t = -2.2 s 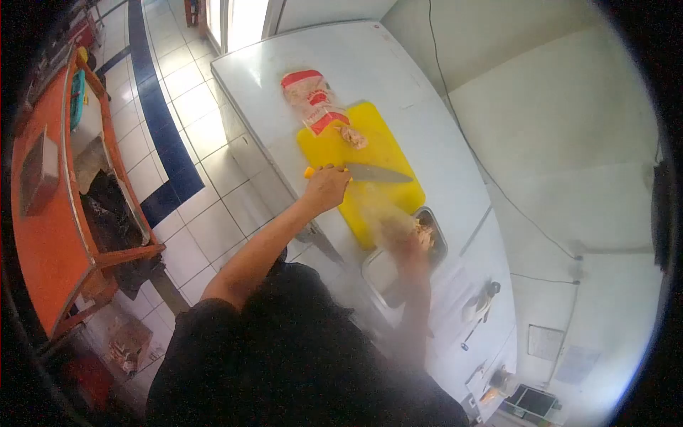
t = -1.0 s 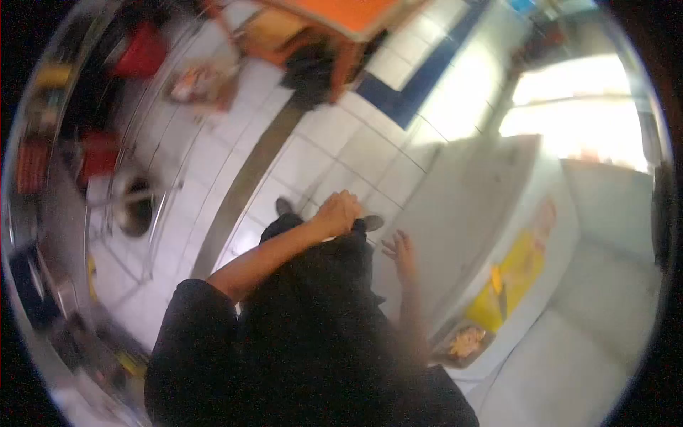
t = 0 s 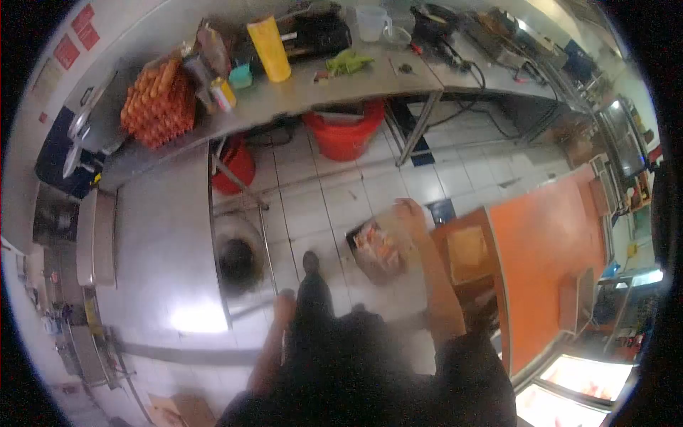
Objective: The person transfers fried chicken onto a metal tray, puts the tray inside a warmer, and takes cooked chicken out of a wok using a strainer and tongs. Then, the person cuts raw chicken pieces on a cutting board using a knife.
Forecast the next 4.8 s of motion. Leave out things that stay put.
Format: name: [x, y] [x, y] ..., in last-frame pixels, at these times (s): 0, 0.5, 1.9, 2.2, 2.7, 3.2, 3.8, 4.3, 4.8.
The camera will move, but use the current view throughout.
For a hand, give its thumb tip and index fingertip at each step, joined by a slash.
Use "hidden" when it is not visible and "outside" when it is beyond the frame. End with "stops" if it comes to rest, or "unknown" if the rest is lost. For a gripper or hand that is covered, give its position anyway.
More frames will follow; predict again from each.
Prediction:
left hand: [294, 294]/[294, 295] [330, 172]/[327, 174] [553, 115]/[552, 118] [569, 129]/[567, 131] [588, 128]/[587, 130] [602, 138]/[600, 140] [615, 113]/[615, 108] [619, 119]/[617, 114] [619, 121]/[618, 116]
right hand: [402, 203]/[398, 202] [388, 245]/[388, 250] [541, 157]/[539, 162] [566, 148]/[565, 152] [592, 137]/[593, 140] [611, 164]/[613, 167] [613, 143]/[614, 143] [609, 140]/[610, 141] [620, 123]/[620, 123]

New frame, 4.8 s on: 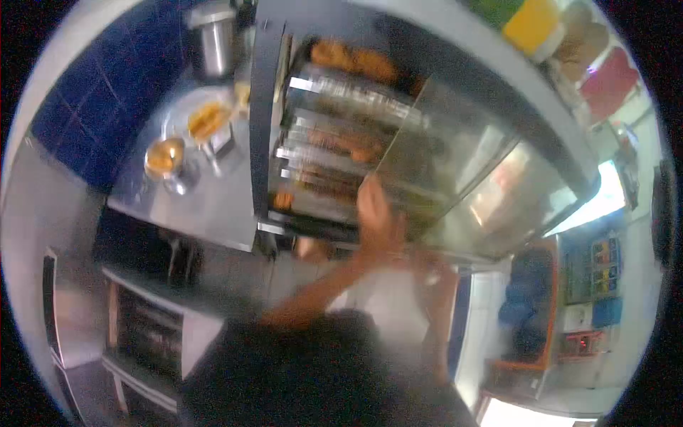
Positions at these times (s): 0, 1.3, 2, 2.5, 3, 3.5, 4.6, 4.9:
shallow rectangular metal tray: [347, 121] [377, 130] [328, 216] outside outside outside outside outside
sliding glass door panel: [446, 160] [494, 200] hidden hidden hidden hidden hidden hidden
left hand: [402, 209]/[377, 180] [341, 144]/[337, 151] [327, 383]/[313, 378] outside outside unknown
right hand: [417, 260]/[417, 249] [437, 166]/[428, 162] [410, 274]/[406, 252] outside outside unknown

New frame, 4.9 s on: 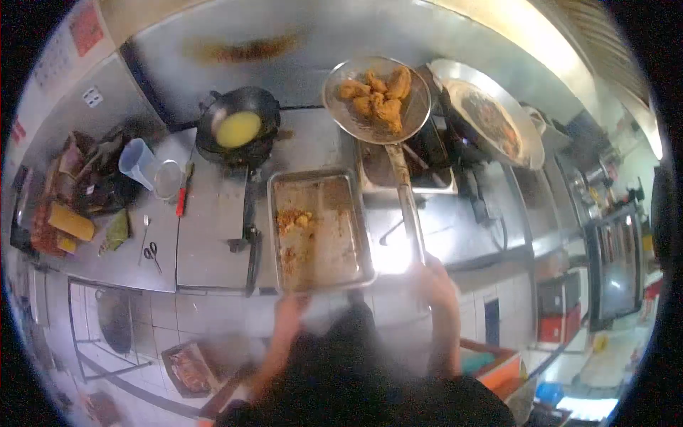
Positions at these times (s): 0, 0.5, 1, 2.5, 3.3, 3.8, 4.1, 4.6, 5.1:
shallow rectangular metal tray: [319, 231] [301, 251] [298, 248] [310, 237] [309, 237] [301, 241] [302, 265] [348, 302] [491, 327]
long-handled wire mesh strainer: [377, 100] [312, 218] [329, 234] [379, 65] [400, 93] stops
batch of fried chicken pieces: [377, 99] [304, 217] [315, 251] [318, 238] [318, 238] [315, 244] [309, 269] [347, 309] [491, 336]
left hand: [307, 302]/[300, 298] [268, 298]/[276, 299] [266, 297]/[275, 299] [281, 301]/[284, 300] [292, 295]/[295, 290] [292, 301]/[294, 294] [278, 325]/[276, 316] [297, 339]/[283, 325] [446, 335]/[444, 320]
right hand: [412, 259]/[413, 265] [338, 398]/[344, 396] [353, 426]/[365, 420] [402, 152]/[395, 161] [433, 199]/[442, 204] [353, 258]/[357, 261] [359, 242]/[355, 246] [401, 313]/[396, 308] [514, 354]/[508, 353]

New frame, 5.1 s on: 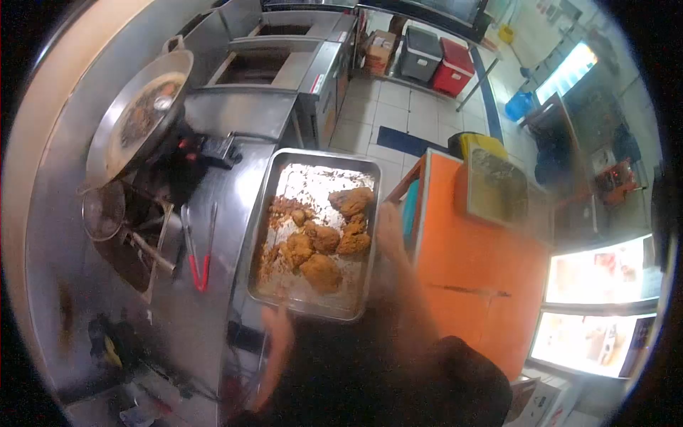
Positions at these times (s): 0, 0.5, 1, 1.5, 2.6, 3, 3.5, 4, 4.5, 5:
shallow rectangular metal tray: [316, 235] [377, 122] [396, 49] outside outside stops
batch of fried chicken pieces: [329, 238] [390, 117] [405, 43] outside outside outside outside outside stops
left hand: [285, 303]/[273, 291] [331, 152]/[324, 151] [372, 46]/[367, 44] outside outside outside outside outside outside [400, 3]/[398, 3]
right hand: [385, 207]/[380, 212] [444, 117]/[437, 120] [440, 45]/[437, 45] outside outside outside outside outside outside outside

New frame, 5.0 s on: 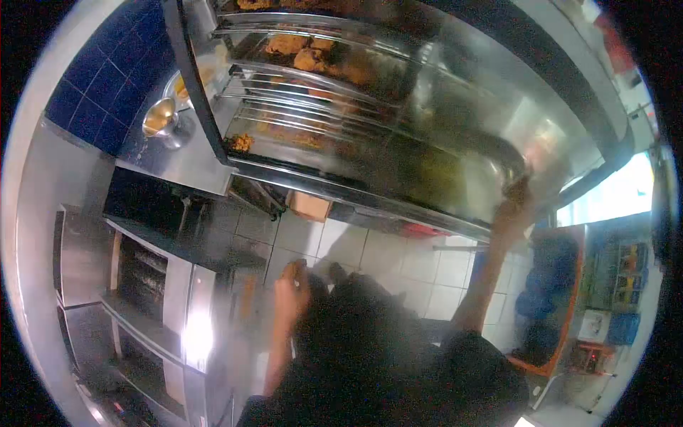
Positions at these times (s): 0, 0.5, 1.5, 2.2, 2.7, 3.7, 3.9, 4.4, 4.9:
sliding glass door panel: [459, 133] [308, 67] [280, 78] stops
sliding glass door panel: [491, 139] [491, 139] [493, 148] [471, 133] [434, 209] stops
left hand: [302, 273]/[301, 264] [321, 276]/[322, 265] [320, 314]/[320, 304] [384, 304]/[384, 296] [418, 294]/[416, 287] [375, 296]/[373, 290] [380, 294]/[379, 288] [397, 284]/[396, 277] [394, 283]/[393, 275]
right hand: [515, 191]/[521, 182] [427, 174]/[436, 151] [512, 208]/[526, 206] [457, 196]/[471, 181] [434, 195]/[433, 178] [468, 151]/[469, 141] [470, 156]/[469, 149] [462, 175]/[462, 170] [504, 202]/[502, 198]

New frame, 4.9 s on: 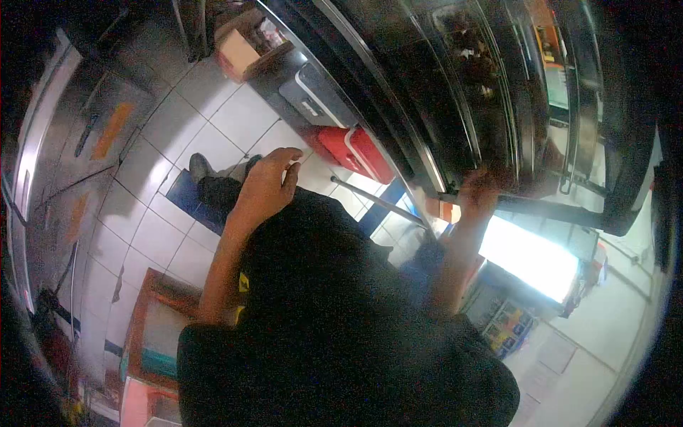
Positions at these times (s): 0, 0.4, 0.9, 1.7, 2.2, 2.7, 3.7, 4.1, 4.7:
left hand: [294, 167]/[298, 155] [284, 171]/[288, 159] [353, 138]/[357, 125] [407, 152]/[413, 139] [476, 125]/[472, 109] [327, 180]/[329, 167] [66, 298]/[66, 288] unknown
right hand: [476, 169]/[475, 163] [488, 167]/[486, 158] [489, 161]/[484, 150] [473, 153]/[473, 149] [488, 160]/[483, 148] [373, 126]/[381, 112] [94, 170]/[97, 163] unknown

